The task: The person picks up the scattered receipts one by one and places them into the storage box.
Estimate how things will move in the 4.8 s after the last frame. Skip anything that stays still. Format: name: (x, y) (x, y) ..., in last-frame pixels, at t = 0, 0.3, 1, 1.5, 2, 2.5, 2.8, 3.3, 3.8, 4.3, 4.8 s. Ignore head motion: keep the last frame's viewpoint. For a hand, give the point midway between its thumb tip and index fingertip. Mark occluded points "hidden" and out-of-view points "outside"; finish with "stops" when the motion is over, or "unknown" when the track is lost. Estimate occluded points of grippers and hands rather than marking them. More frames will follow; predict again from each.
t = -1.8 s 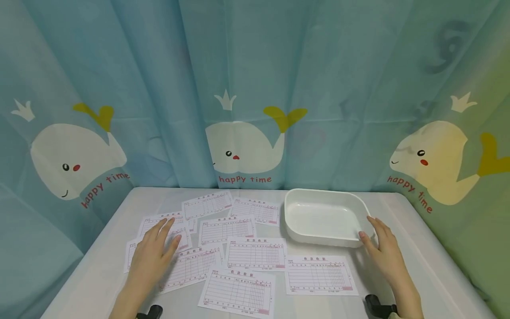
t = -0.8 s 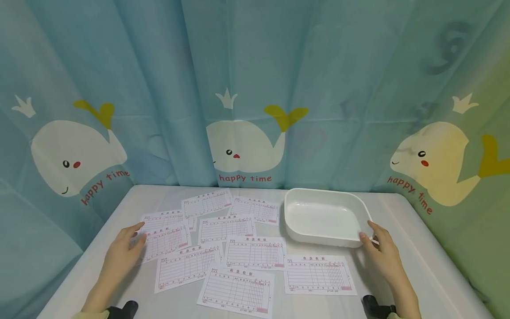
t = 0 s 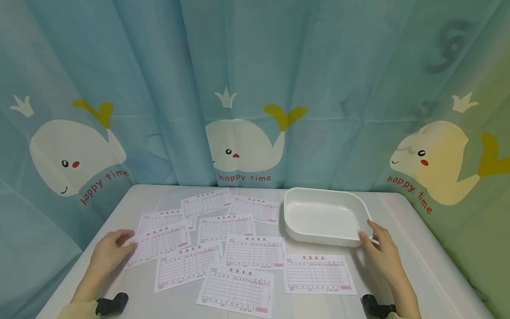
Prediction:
white receipt with red grid: (158, 245) (158, 244) (157, 244) (158, 244) (160, 245) (163, 238) (165, 235) (179, 226) (201, 225) (217, 224) (232, 220)
left hand: (131, 239) (131, 240) (132, 241) (127, 243) (126, 239) (128, 235) (130, 231) (145, 224) (168, 220) (186, 218) (201, 214)

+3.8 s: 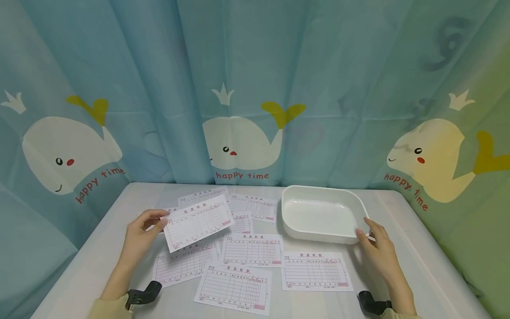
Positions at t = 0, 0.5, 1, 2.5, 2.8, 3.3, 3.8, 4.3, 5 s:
white receipt with red grid: (198, 222) (214, 222) (228, 217) (281, 210) (295, 210) (307, 208) (313, 211) (319, 213) (320, 215)
left hand: (165, 218) (183, 216) (198, 212) (252, 204) (267, 203) (280, 200) (291, 199) (301, 197) (306, 200)

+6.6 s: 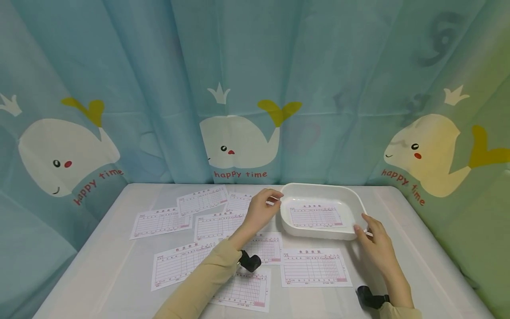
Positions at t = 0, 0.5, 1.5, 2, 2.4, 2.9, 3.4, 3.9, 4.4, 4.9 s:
left hand: (281, 199) (268, 209) (227, 218) (208, 213) (201, 211) (202, 215) (205, 218) stops

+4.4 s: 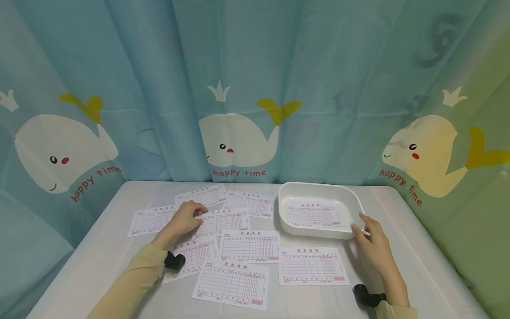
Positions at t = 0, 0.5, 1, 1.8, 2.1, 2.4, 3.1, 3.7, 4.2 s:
white receipt with red grid: (222, 222) (221, 221) (221, 222) (221, 221) (221, 220) (221, 219) (222, 214) (226, 206) (237, 203)
left hand: (203, 218) (202, 217) (202, 214) (201, 213) (201, 210) (202, 207) (202, 203) (204, 197) (213, 195)

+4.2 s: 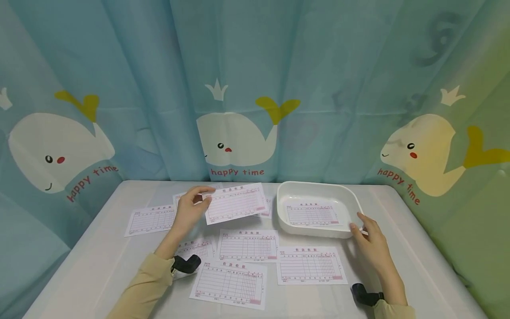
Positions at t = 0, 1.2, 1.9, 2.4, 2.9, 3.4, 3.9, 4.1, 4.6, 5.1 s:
white receipt with red grid: (235, 203) (276, 205) (295, 202) (303, 205) (310, 207) (315, 211) (311, 213) stops
left hand: (211, 195) (254, 196) (273, 195) (283, 194) (294, 195) (303, 197) (302, 196) (300, 195) (293, 196) (280, 202)

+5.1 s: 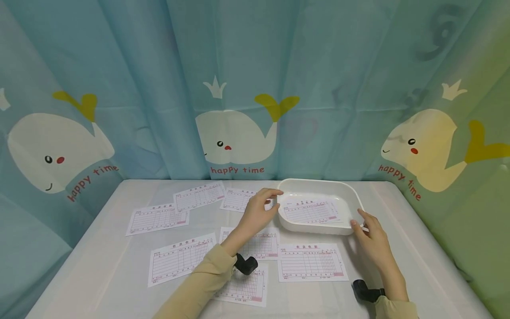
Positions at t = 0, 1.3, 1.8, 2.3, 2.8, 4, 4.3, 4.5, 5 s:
white receipt with red grid: (258, 244) (258, 244) (258, 244) (258, 244) (248, 244) (247, 243) (247, 243) (247, 239) (248, 234)
left hand: (281, 199) (245, 218) (233, 223) (228, 229) (228, 232) (232, 229) (232, 225) (230, 223) (229, 221)

